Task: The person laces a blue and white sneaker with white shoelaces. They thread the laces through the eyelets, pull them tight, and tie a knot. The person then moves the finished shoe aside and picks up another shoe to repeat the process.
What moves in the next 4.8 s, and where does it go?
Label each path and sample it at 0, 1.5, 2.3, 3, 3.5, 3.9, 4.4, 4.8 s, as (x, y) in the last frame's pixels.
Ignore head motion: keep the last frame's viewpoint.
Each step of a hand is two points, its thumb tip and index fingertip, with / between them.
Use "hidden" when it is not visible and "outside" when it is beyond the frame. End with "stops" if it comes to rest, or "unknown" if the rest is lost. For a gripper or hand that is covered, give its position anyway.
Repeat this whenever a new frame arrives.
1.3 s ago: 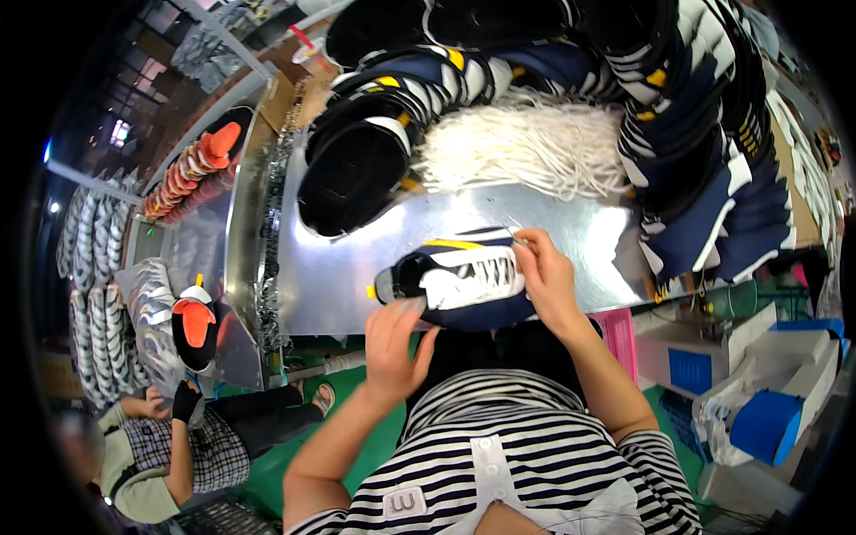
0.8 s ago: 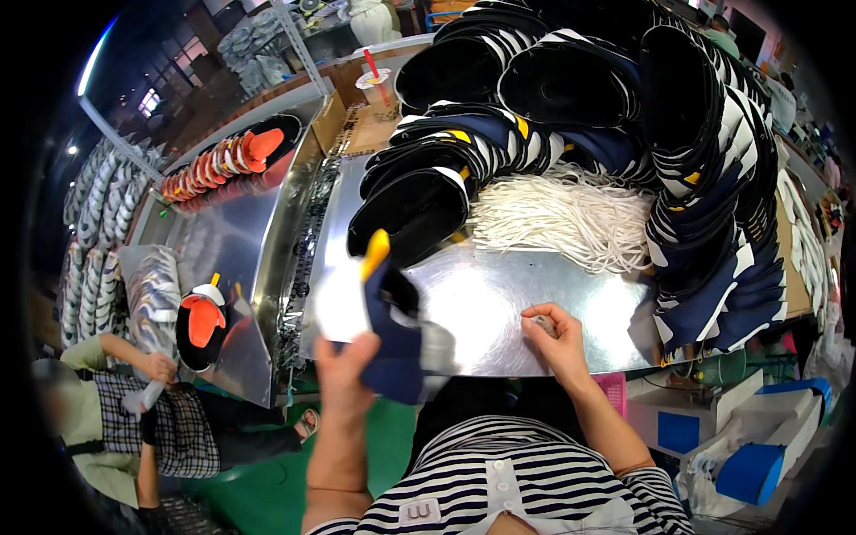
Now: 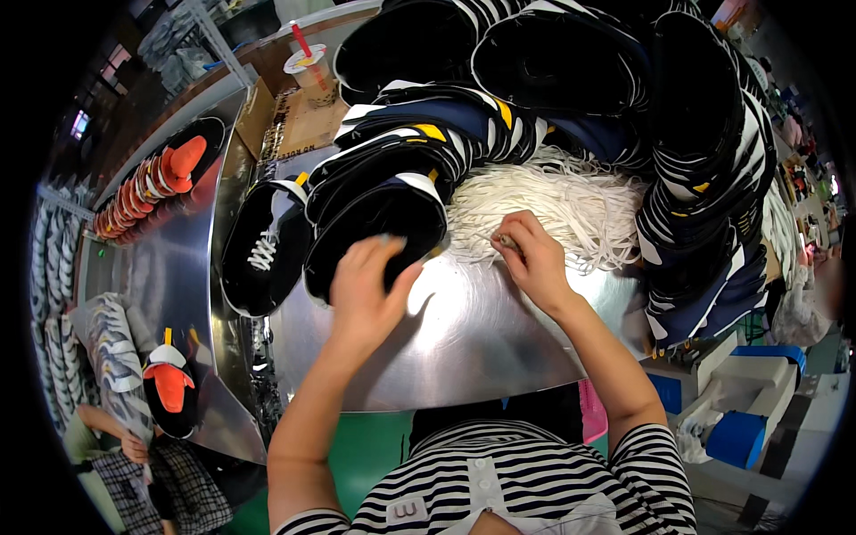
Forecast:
blue and white sneaker upper: (374, 234) (488, 306) (500, 335) (495, 351) (500, 318) (493, 304) (506, 310) (505, 320)
white shoelace: hidden (546, 344) (529, 358) (534, 364) (527, 359) (523, 341) (554, 341) (538, 321)
small lacing awl: (507, 241) (559, 312) (551, 348) hidden hidden hidden hidden (559, 296)
left hand: (418, 268)/(397, 245) (512, 304)/(507, 311) (521, 343)/(523, 333) (526, 347)/(524, 328) (512, 310)/(510, 318) (503, 345)/(498, 327) (508, 345)/(505, 328) (516, 339)/(507, 319)
right hand: (500, 244)/(499, 235) (543, 316)/(539, 317) (544, 356)/(540, 347) (529, 330)/(538, 313) (559, 322)/(559, 293) (547, 327)/(543, 324) (574, 422)/(570, 415) (538, 304)/(533, 297)

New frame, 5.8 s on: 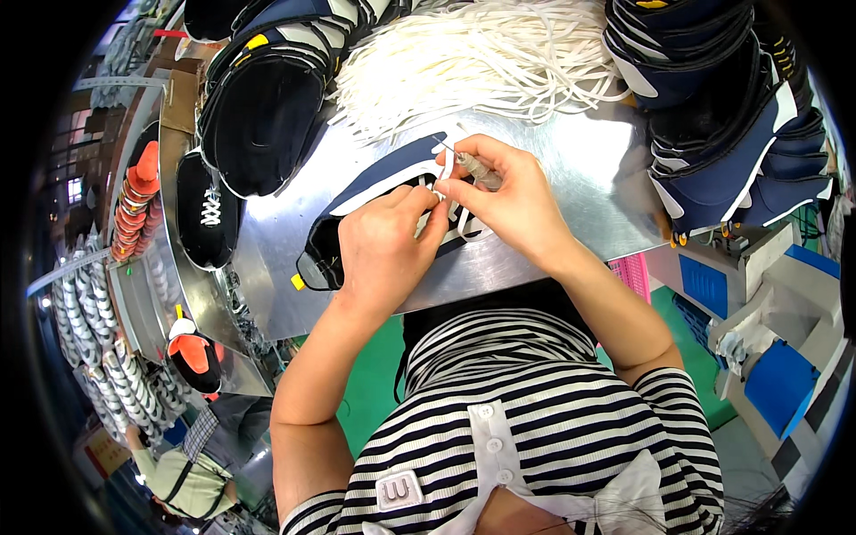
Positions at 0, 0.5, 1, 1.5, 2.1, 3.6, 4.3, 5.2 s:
blue and white sneaker upper: (399, 201) (398, 204) (406, 205) (410, 209) (387, 221) (406, 218) (411, 223) (417, 221)
white shoelace: (448, 187) (454, 193) (458, 193) (445, 176) (457, 268) (459, 248) (476, 259) (469, 244)
small lacing awl: (475, 167) (475, 166) (502, 223) (513, 207) (527, 186) (547, 209) (477, 212) (486, 172)
left hand: (441, 205)/(431, 207) (443, 211)/(437, 205) (442, 202)/(429, 212) (445, 230)/(446, 206) (434, 242)/(441, 242) (428, 225)/(421, 219) (442, 217)/(437, 212) (429, 223)/(433, 231)
right hand: (439, 190)/(445, 160) (444, 179)/(444, 150) (475, 222)/(485, 217) (459, 220)/(464, 200) (477, 221)/(503, 177) (504, 219)/(505, 189) (454, 220)/(466, 187) (482, 181)/(482, 174)

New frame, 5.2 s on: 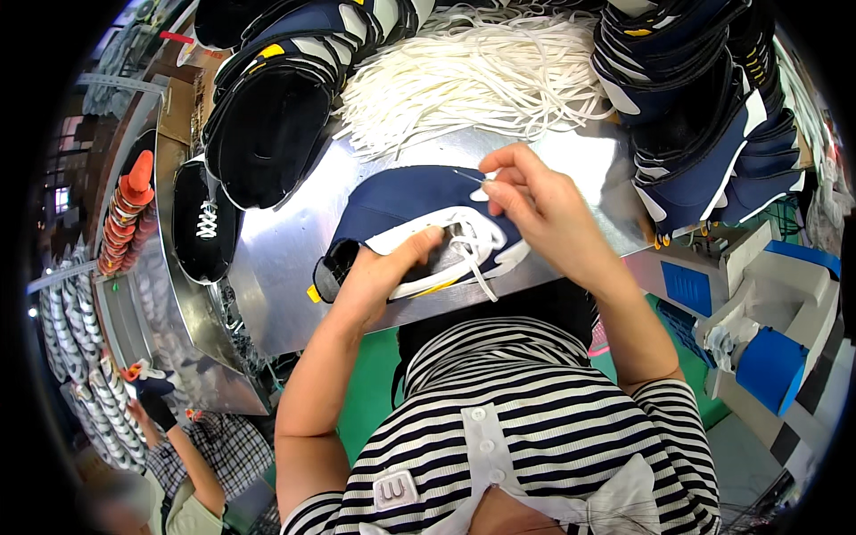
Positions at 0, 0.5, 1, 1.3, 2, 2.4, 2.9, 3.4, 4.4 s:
blue and white sneaker upper: (421, 230) (432, 241) (419, 236) (428, 229) (432, 226) (430, 233) (425, 246) (414, 263) (422, 254)
white shoelace: (471, 251) (458, 242) (465, 246) (462, 239) (465, 236) (459, 245) (455, 286) (460, 275) (454, 282)
small lacing awl: (487, 183) (466, 173) (489, 190) hidden hidden hidden (457, 254) (451, 225) hidden
left hand: (433, 232)/(435, 241) (295, 306)/(290, 261) (439, 279)/(427, 273) (443, 262)/(422, 253) (447, 267)/(425, 260) (443, 276)/(425, 269) (450, 293)/(439, 287) (430, 261)/(399, 233) (424, 261)/(402, 235)
right hand: (484, 191)/(482, 185) (468, 176)/(475, 161) (491, 195)/(485, 173) (483, 274)/(483, 254) (479, 271)/(487, 253) (473, 275)/(484, 260) (442, 258)/(430, 234) (429, 238)/(432, 231) (463, 263)/(474, 245)

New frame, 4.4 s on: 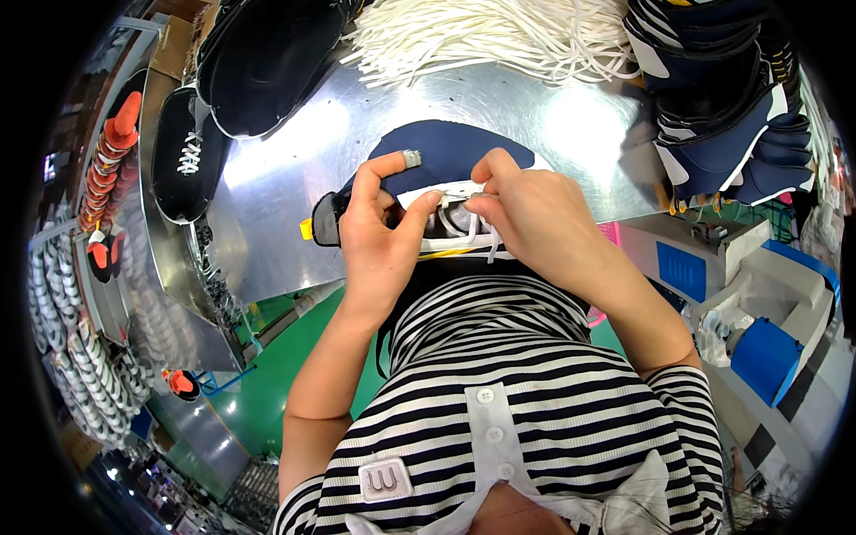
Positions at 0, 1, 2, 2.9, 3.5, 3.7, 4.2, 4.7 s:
blue and white sneaker upper: (431, 187) (455, 163) (461, 105) (460, 146) (460, 152) (444, 159) (444, 166) (438, 177)
white shoelace: (464, 221) (486, 172) (490, 153) (501, 137) (489, 150) (488, 179) (489, 201) (476, 183)
small lacing awl: hidden (530, 216) (512, 277) (542, 182) (609, 185) (635, 188) (499, 152) (519, 145)
left hand: (433, 195)/(411, 164) (453, 236)/(429, 181) (464, 165)/(459, 148) (488, 178)/(465, 165) (485, 193)/(477, 187) (467, 204)/(467, 198) (468, 208)/(470, 200) (461, 197)/(428, 146)
right hand: (477, 199)/(491, 181) (508, 216)/(521, 208) (490, 281)/(487, 270) (530, 184)/(540, 168) (498, 183)/(511, 177) (585, 188)/(591, 172) (486, 152)/(484, 128) (484, 157)/(480, 145)

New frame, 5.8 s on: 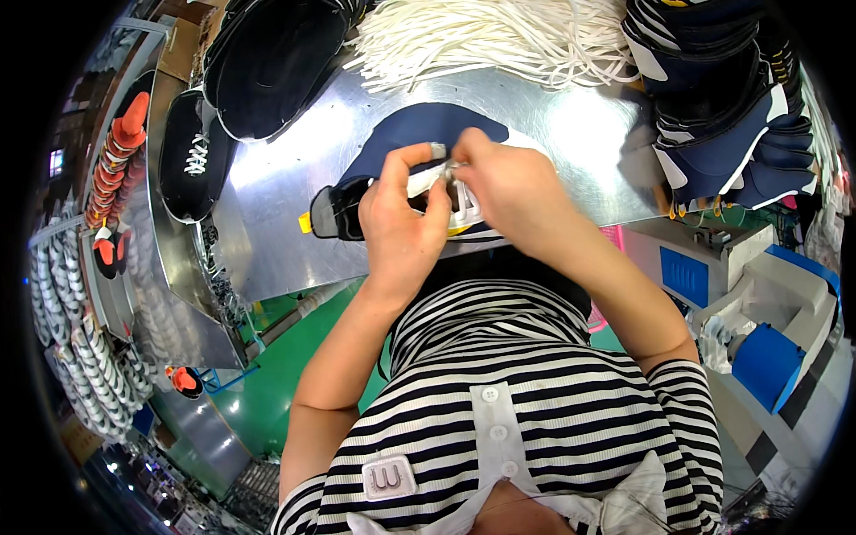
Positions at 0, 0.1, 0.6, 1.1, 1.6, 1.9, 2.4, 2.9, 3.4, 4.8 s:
blue and white sneaker upper: (428, 174) (432, 169) (434, 169) (452, 174) (455, 159) (448, 164) (445, 167) (449, 160) (452, 187) (452, 191)
white shoelace: (461, 198) (450, 199) (472, 188) (462, 184) (481, 163) (479, 171) (477, 173) (473, 158) (485, 192) (484, 191)
small lacing awl: hidden hidden (514, 149) (532, 179) (548, 211) (515, 207) (519, 185) (524, 164) (528, 143) (534, 143)
left hand: (446, 182)/(433, 156) (440, 179)/(428, 153) (446, 190)/(431, 145) (444, 162)/(434, 140) (439, 217)/(413, 165) (442, 209)/(432, 187) (462, 210)/(440, 195) (470, 216)/(461, 195) (460, 243)/(439, 239) (447, 238)/(437, 210)
right hand: (460, 174)/(471, 165) (451, 172)/(461, 163) (496, 152)/(497, 137) (471, 238)/(462, 228) (509, 214)/(506, 205) (477, 206)/(481, 206) (487, 207)/(496, 197) (473, 202)/(484, 200) (507, 142)/(519, 128) (517, 143)/(525, 136)

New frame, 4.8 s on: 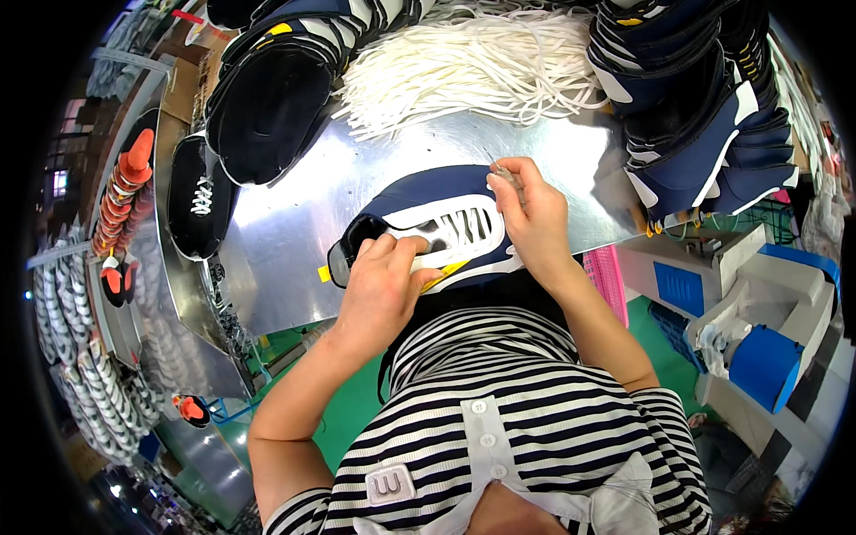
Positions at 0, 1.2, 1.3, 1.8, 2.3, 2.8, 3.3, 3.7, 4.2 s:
blue and white sneaker upper: (431, 230) (403, 244) (379, 259) (206, 191) stops
blue and white sneaker upper: (272, 114) (272, 114) (272, 114) (272, 114) (267, 120) (363, 208) (374, 237) (399, 199) (390, 209)
white shoelace: (461, 227) (443, 236) (419, 242) (210, 198) (204, 192) stops
white shoelace: hidden hidden hidden hidden hidden (615, 364) (442, 230) (445, 220) (440, 229)
small lacing awl: (507, 178) (475, 191) (450, 196) (450, 144) (416, 105) (437, 150) (458, 196) (473, 211) (476, 221)
left hand: (431, 273)/(419, 248) (365, 311)/(367, 285) (343, 296)/(343, 264) (234, 155)/(226, 146) (232, 187)/(233, 195) (462, 264)/(451, 223) (397, 204)/(405, 244) (399, 178)/(445, 193) (423, 208)/(432, 203)
right hand: (490, 180)/(499, 171) (467, 193)/(467, 190) (444, 201)/(439, 201) (438, 148)/(428, 127) (412, 113)/(403, 104) unknown

